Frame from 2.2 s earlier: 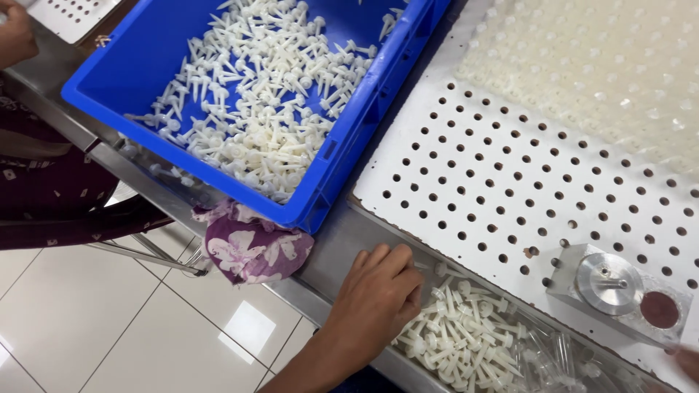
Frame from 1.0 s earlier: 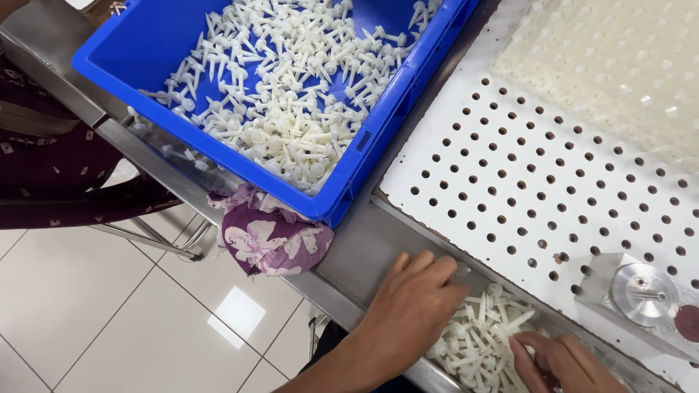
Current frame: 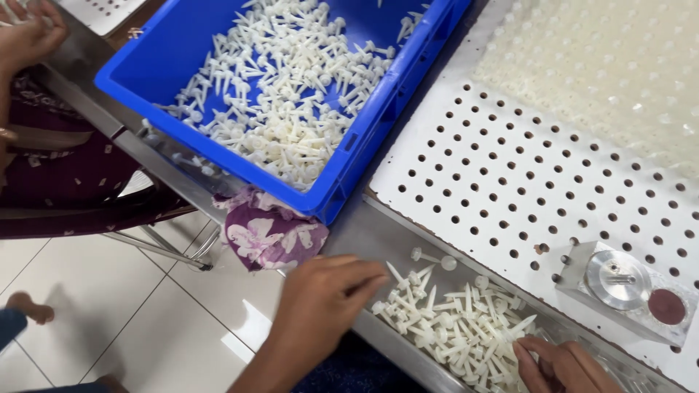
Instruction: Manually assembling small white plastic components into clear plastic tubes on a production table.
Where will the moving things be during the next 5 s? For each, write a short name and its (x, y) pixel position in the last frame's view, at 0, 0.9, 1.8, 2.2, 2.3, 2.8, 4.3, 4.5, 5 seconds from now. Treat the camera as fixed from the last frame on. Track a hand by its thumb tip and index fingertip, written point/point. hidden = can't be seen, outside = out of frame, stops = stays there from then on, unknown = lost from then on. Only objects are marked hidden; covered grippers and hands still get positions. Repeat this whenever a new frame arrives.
left hand: (385, 283)/(381, 274) (442, 296)/(441, 297) (426, 315)/(447, 300) (437, 316)/(454, 307) (438, 318)/(459, 310) (438, 323)/(466, 315) (394, 263)/(395, 246) (413, 261)/(413, 244) (428, 272)/(433, 253)
right hand: (521, 350)/(530, 341) (515, 362)/(522, 344) (501, 376)/(498, 320) (511, 380)/(513, 343) (524, 375)/(515, 338) (521, 354)/(520, 328) outside (576, 157)/(574, 142) outside

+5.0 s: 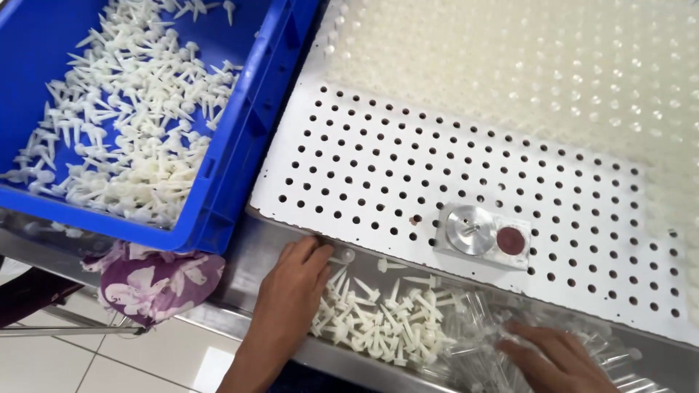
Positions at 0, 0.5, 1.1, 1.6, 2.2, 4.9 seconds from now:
clear plastic tube: hidden hidden (578, 309) (555, 264) hidden hidden
left hand: (328, 270)/(328, 250) (331, 292)/(334, 274) (325, 283)/(326, 268) (328, 290)/(329, 271) (360, 306)/(361, 292) (273, 308)/(285, 287)
right hand: (515, 368)/(501, 344) (544, 311)/(544, 303) (587, 311)/(594, 298) (571, 276)/(572, 255) unknown

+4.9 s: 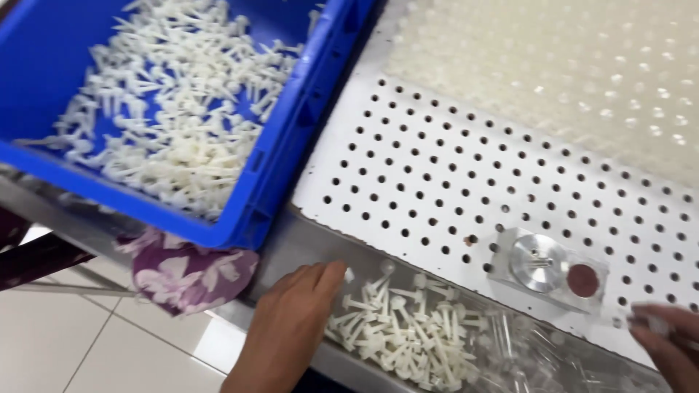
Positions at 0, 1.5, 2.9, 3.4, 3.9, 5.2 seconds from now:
clear plastic tube: (637, 322) (528, 386) hidden hidden hidden hidden
clear plastic tube: hidden hidden hidden hidden (599, 350) (521, 373)
left hand: (325, 301)/(339, 281) outside/(501, 378) (312, 250)/(313, 223) (382, 301)/(378, 283) (412, 316)/(411, 300) (476, 368)/(483, 361)
right hand: (642, 328)/(649, 314) (558, 382)/(555, 384) unknown

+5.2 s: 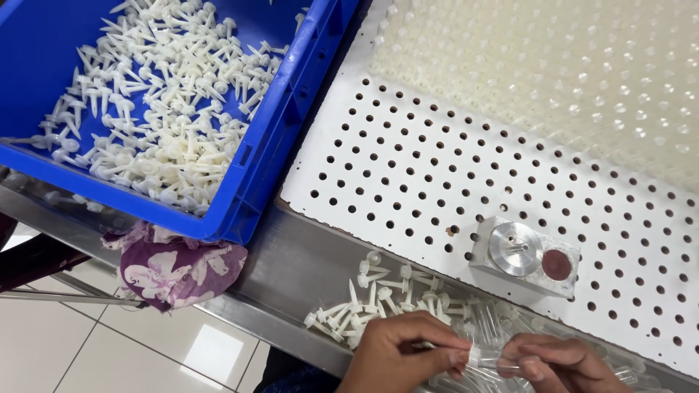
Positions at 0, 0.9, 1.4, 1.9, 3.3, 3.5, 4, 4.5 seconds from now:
clear plastic tube: (505, 364) (507, 356) (494, 355) (531, 349) hidden hidden hidden hidden
white plastic nozzle: (471, 355) (471, 349) (466, 347) (501, 352) hidden hidden hidden hidden
clear plastic tube: hidden hidden hidden hidden hidden hidden (583, 269) (576, 314)
left hand: (457, 356)/(464, 349) (447, 354)/(451, 337) (446, 350)/(448, 337) (470, 361)/(476, 349) (369, 275)/(373, 250) (366, 275)/(365, 262) (351, 288)/(364, 263) (406, 303)/(409, 293)
right hand: (531, 356)/(530, 355) (533, 353)/(528, 355) (518, 367)/(518, 350) (554, 352)/(551, 336) (595, 391)/(586, 351) (585, 372)/(592, 345) (598, 280)/(608, 261) (596, 316)/(599, 287)

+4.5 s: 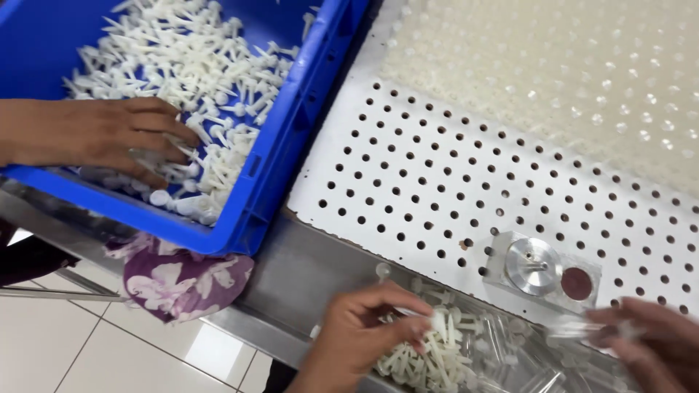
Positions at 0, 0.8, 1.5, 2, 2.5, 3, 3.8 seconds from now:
clear plastic tube: hidden hidden hidden (643, 317) (609, 279) (545, 349) outside
white plastic nozzle: hidden hidden hidden hidden hidden (461, 338) (692, 362)
left hand: (416, 321)/(418, 310) (424, 333)/(425, 304) (389, 278)/(388, 264) (379, 286)/(381, 269) (373, 295)/(380, 274) (445, 338)/(454, 328) (392, 302)/(393, 263)
right hand: (609, 332)/(612, 302) (615, 366)/(612, 357) (623, 367)/(626, 353) (651, 332)/(667, 312) (622, 293)/(624, 265) (576, 356)/(569, 333) outside

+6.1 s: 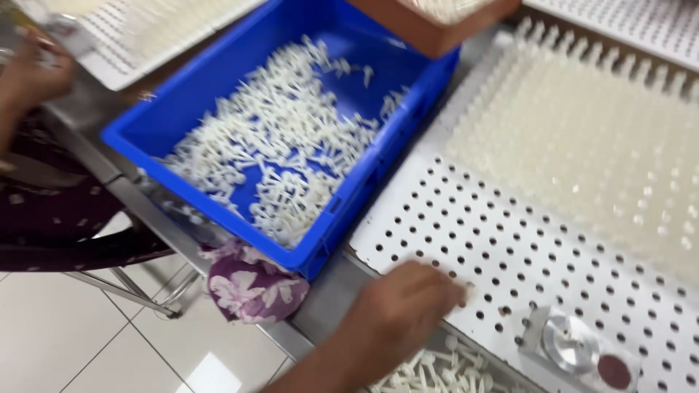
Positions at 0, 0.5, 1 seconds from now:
left hand: (455, 300)/(458, 284) (470, 103)/(458, 76) (420, 358)/(432, 352)

